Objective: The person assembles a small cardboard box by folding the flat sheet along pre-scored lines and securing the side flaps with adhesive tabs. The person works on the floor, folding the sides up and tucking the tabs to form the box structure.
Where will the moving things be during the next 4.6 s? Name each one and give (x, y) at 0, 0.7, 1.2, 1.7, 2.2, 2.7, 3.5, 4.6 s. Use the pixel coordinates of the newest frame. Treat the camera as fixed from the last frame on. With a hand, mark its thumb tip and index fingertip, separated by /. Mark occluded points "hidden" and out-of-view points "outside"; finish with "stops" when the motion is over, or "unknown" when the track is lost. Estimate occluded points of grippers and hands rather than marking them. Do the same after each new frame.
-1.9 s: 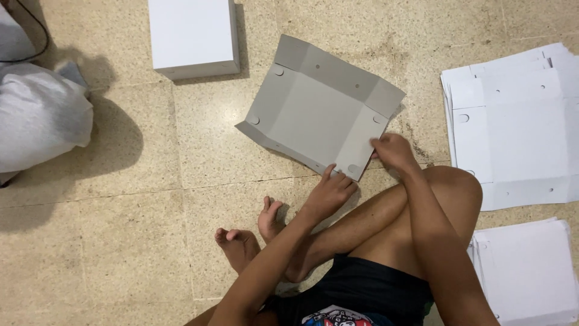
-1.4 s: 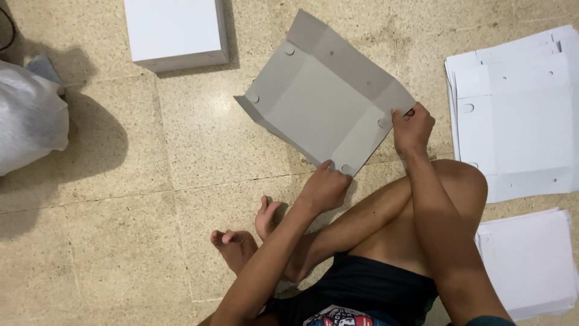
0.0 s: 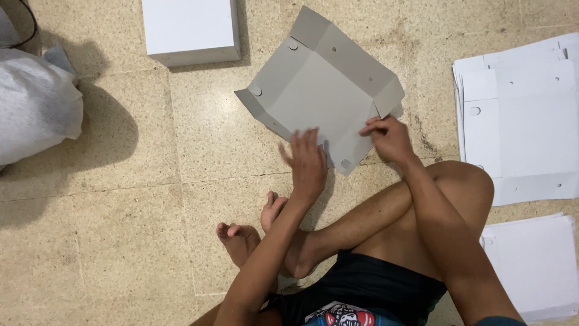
gray and white foldable cardboard box blank: (319, 95) (324, 95) (325, 98) (325, 102) (322, 97) (332, 109) (331, 110) (309, 88)
left hand: (319, 148)/(317, 130) (295, 141)/(287, 129) (309, 135)/(289, 115) (300, 144)/(292, 123) (325, 160)/(289, 123) (314, 183)/(301, 153) (360, 162)/(353, 161) (347, 144)/(350, 132)
right hand: (373, 132)/(360, 134) (385, 109)/(414, 86) (369, 116)/(374, 106) (372, 119)/(378, 114) (354, 160)/(375, 100) (363, 177)/(388, 106) (376, 153)/(381, 145) (350, 131)/(354, 129)

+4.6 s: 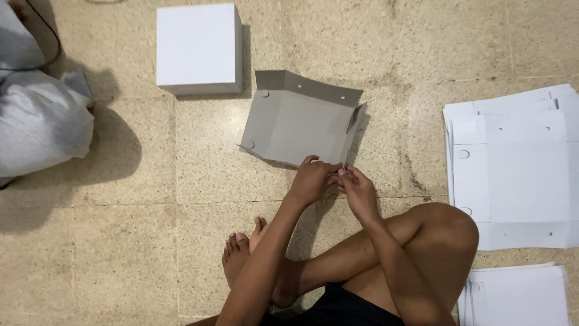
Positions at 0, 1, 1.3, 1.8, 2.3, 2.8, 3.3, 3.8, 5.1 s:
right hand: (338, 169)/(344, 166) (351, 172)/(349, 172) (353, 167)/(351, 169) (356, 169)/(352, 174) (355, 168)/(350, 173) (355, 167)/(348, 175) (346, 171)/(350, 171) (342, 172)/(343, 173) (341, 175)/(342, 170)

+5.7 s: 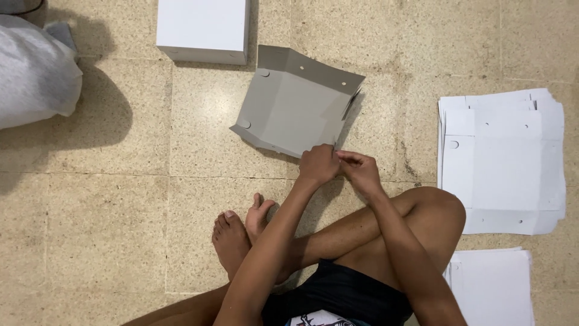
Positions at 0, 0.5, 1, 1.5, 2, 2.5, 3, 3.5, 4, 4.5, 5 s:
gray and white foldable cardboard box blank: (297, 106) (298, 125) (298, 129) (298, 133) (298, 137) (297, 139) (298, 138) (296, 139) (295, 140) (298, 142) (310, 139)
left hand: (335, 154)/(334, 165) (342, 174)/(322, 154) (357, 136)/(356, 124) (353, 126)/(355, 116) (348, 125)/(354, 114) (346, 121)/(351, 117) (349, 124)/(352, 119) (349, 121)/(352, 113) (346, 122)/(347, 115) (360, 137)/(356, 127) (342, 190)/(342, 187)
right hand: (336, 162)/(336, 153) (367, 137)/(390, 107) (355, 126)/(355, 114) (356, 120)/(356, 119) (360, 123)/(356, 126) (356, 123)/(357, 135) (355, 123)/(357, 134) (358, 119)/(355, 124) (353, 127)/(352, 120) (364, 120)/(360, 112) (354, 122)/(360, 104)

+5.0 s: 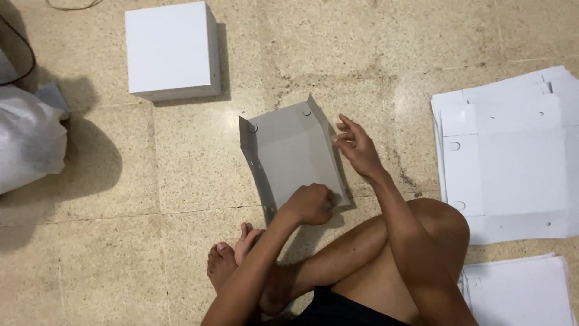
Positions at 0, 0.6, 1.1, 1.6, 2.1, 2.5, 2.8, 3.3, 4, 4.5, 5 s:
gray and white foldable cardboard box blank: (292, 161) (294, 163) (292, 165) (291, 145) (303, 124) (290, 129) (290, 127) (289, 127) (287, 130) (293, 136) (291, 137)
left hand: (330, 213)/(333, 208) (313, 170)/(312, 140) (311, 175)/(304, 138) (302, 166)/(296, 124) (311, 174)/(272, 158) (270, 166)/(251, 149) (272, 167)/(253, 151) (281, 162)/(254, 152) (281, 164)/(256, 152) (263, 167)/(263, 163) (266, 170)/(263, 160)
right hand: (333, 140)/(340, 118) (329, 142)/(337, 115) (335, 147)/(326, 134) (337, 163)/(325, 153) (312, 173)/(307, 162) (349, 139)/(340, 125) (355, 168)/(345, 121) (330, 162)/(339, 121) (331, 155)/(339, 131) (338, 138)/(340, 144) (339, 146)/(340, 152)

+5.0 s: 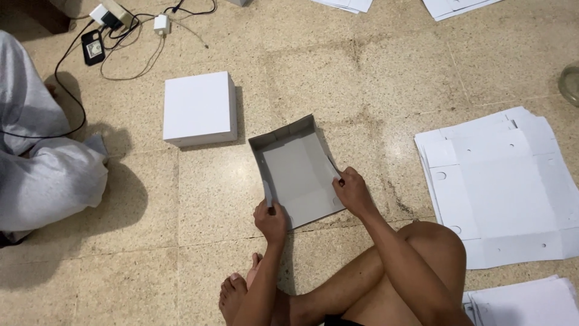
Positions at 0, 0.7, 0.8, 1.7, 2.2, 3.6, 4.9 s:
gray and white foldable cardboard box blank: (295, 174) (298, 174) (296, 173) (285, 180) stops
left hand: (273, 205)/(270, 196) (281, 216)/(282, 198) (282, 214)/(286, 205) (326, 214)/(325, 203) (324, 206)/(326, 199) (314, 205)/(317, 198) (314, 212)/(318, 208)
right hand: (337, 179)/(338, 185) (335, 211)/(343, 176) (336, 197)/(346, 173) (325, 197)/(327, 194) (333, 196)/(332, 201) (320, 200)/(321, 198) (320, 208)/(322, 210)

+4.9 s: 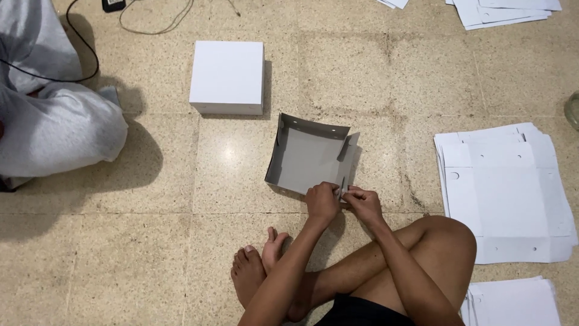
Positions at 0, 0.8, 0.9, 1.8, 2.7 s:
left hand: (335, 196)/(338, 192) (335, 192)/(338, 183) (333, 193)/(335, 183) (336, 188)/(332, 198) (338, 174)/(325, 163)
right hand: (342, 192)/(341, 194) (340, 196)/(341, 191) (340, 197)/(340, 192) (368, 190)/(361, 173) (377, 177)/(363, 163)

